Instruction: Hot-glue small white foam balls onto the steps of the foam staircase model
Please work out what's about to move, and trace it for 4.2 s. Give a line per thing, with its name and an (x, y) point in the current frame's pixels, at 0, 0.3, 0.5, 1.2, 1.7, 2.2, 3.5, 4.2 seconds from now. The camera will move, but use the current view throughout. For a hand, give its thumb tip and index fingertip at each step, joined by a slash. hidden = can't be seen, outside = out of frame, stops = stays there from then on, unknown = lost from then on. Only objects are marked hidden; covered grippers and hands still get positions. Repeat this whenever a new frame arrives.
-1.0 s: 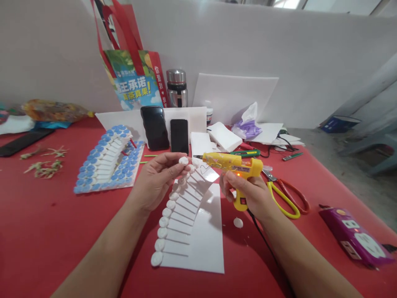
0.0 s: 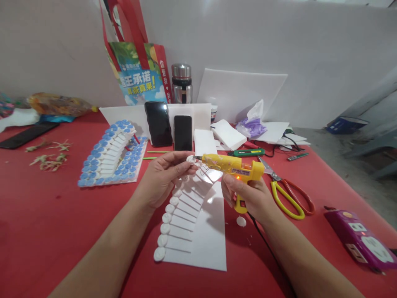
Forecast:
yellow hot glue gun: (236, 167) (236, 168) (236, 168) (257, 151) (267, 146) (268, 145) (248, 145) (241, 145)
small white foam ball: (191, 159) (190, 158) (189, 157) (193, 154) (210, 144) (210, 153) (207, 155) (207, 155)
left hand: (195, 163)/(193, 154) (195, 162)/(191, 154) (194, 161)/(190, 154) (196, 159)/(194, 149) (214, 148)/(212, 143) (210, 156)/(211, 152) (207, 153)/(204, 156) (211, 157)/(206, 155)
right hand: (223, 175)/(234, 197) (223, 176)/(232, 198) (222, 176)/(233, 198) (249, 153)/(240, 169) (259, 146)/(250, 160) (259, 145)/(250, 161) (237, 148)/(228, 156) (229, 146)/(221, 153)

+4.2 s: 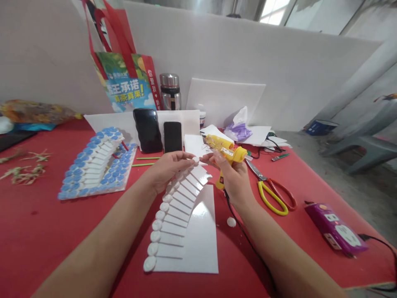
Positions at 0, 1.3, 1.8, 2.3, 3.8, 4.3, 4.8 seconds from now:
yellow hot glue gun: (226, 149) (228, 150) (228, 151) (227, 151) (271, 144) (270, 145) (268, 145)
small white foam ball: (195, 160) (194, 159) (194, 159) (195, 159) (191, 144) stops
small white foam ball: (231, 222) (231, 222) (231, 222) (231, 222) (231, 222) (227, 240) (221, 264)
left hand: (200, 162)/(196, 160) (199, 153)/(195, 162) (199, 157)/(193, 161) (198, 156)/(194, 160) (241, 192)/(242, 189) (230, 236)/(233, 237) (221, 273)/(234, 271)
right hand: (215, 150)/(209, 157) (216, 152)/(210, 160) (216, 153)/(210, 161) (216, 154)/(209, 160) (263, 136)/(253, 149) (261, 138)/(251, 151) (257, 139)/(249, 151)

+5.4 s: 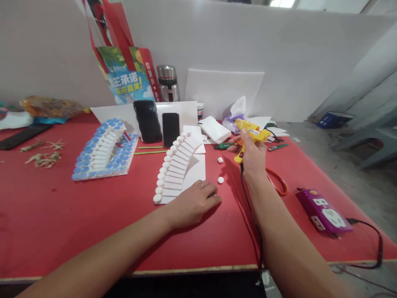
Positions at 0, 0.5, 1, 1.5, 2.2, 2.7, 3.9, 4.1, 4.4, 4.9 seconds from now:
yellow hot glue gun: (251, 132) (236, 131) (201, 151) (200, 151) (203, 152) (199, 153) stops
small white foam ball: (187, 184) (173, 147) (162, 151) (165, 155) stops
left hand: (212, 201)/(219, 202) (176, 150)/(178, 145) (162, 151)/(165, 148) (168, 158)/(168, 148) (169, 157)/(165, 152) (168, 154)/(169, 151) stops
right hand: (242, 127)/(236, 139) (229, 132)/(222, 141) (193, 157)/(193, 170) (192, 156)/(190, 166) (194, 156)/(197, 174) (188, 159)/(196, 178) (188, 161)/(197, 177) (188, 160)/(197, 175) (188, 161)/(198, 177) (187, 161)/(185, 167)

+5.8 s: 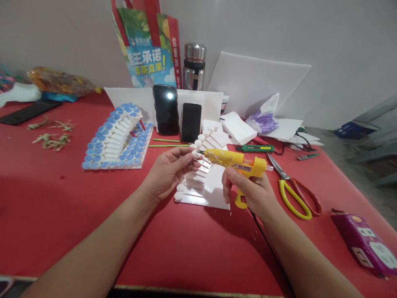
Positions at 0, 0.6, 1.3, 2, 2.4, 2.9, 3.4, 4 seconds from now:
yellow hot glue gun: (239, 163) (239, 163) (238, 164) (242, 161) (255, 152) stops
small white foam ball: (196, 154) (194, 152) (194, 153) (194, 151) (194, 163) (182, 196) stops
left hand: (199, 156)/(195, 152) (197, 153)/(194, 150) (199, 156)/(192, 152) (197, 154)/(192, 150) (200, 171)/(193, 160) (190, 200)/(191, 195) (192, 198)/(187, 202) (187, 201)/(185, 193)
right hand: (224, 169)/(226, 187) (225, 167)/(225, 187) (222, 169)/(223, 187) (228, 164)/(227, 182) (242, 154)/(238, 168) (246, 153)/(242, 163) (244, 153)/(241, 165) (244, 154)/(242, 166)

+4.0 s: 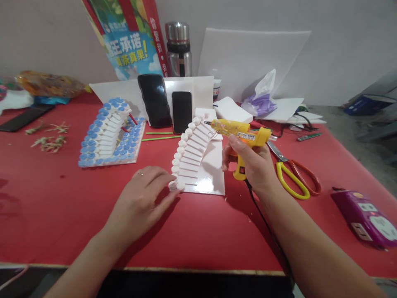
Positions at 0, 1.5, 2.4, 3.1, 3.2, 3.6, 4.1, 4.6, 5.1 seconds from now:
yellow hot glue gun: (243, 134) (243, 134) (244, 134) (269, 119) (289, 103) (295, 115) (293, 118) (256, 133) (254, 137)
small white foam ball: hidden hidden hidden (246, 173) (246, 173) (244, 171) (229, 156) (190, 144) (190, 145)
left hand: (178, 190)/(176, 182) (175, 192)/(181, 178) (178, 189)/(184, 183) (178, 190)/(182, 178) (192, 195)/(199, 188) (243, 177)/(239, 171) (228, 160)/(226, 153) (190, 150)/(191, 139) (193, 151)/(192, 141)
right hand: (229, 137)/(229, 150) (228, 136)/(229, 151) (229, 136)/(228, 148) (255, 118)/(249, 136) (273, 102)/(262, 123) (287, 109)/(266, 128) (284, 117)/(263, 129) (246, 136)/(236, 147) (242, 140)/(233, 151)

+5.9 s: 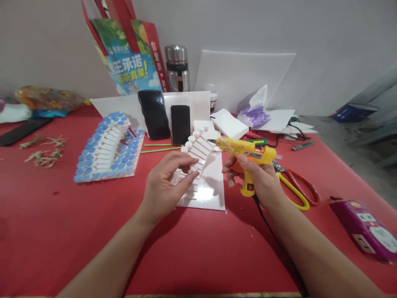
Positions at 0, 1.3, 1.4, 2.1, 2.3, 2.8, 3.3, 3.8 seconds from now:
yellow hot glue gun: (248, 152) (234, 164) (234, 164) (233, 166) (233, 165) (236, 164) (249, 152) (253, 152)
small white foam ball: hidden (189, 160) (189, 160) (189, 159) (189, 159) (186, 157) (179, 179) hidden
left hand: (198, 172)/(199, 162) (192, 162)/(190, 156) (192, 162)/(189, 156) (190, 161)/(189, 155) (189, 162)/(188, 155) (189, 158)/(185, 154) (178, 183)/(181, 175) (185, 193)/(191, 191)
right hand: (239, 155)/(230, 161) (223, 172)/(227, 191) (222, 171)/(228, 191) (221, 174)/(229, 194) (221, 173)/(230, 193) (223, 170)/(232, 191) (237, 156)/(239, 175) (241, 155)/(242, 172)

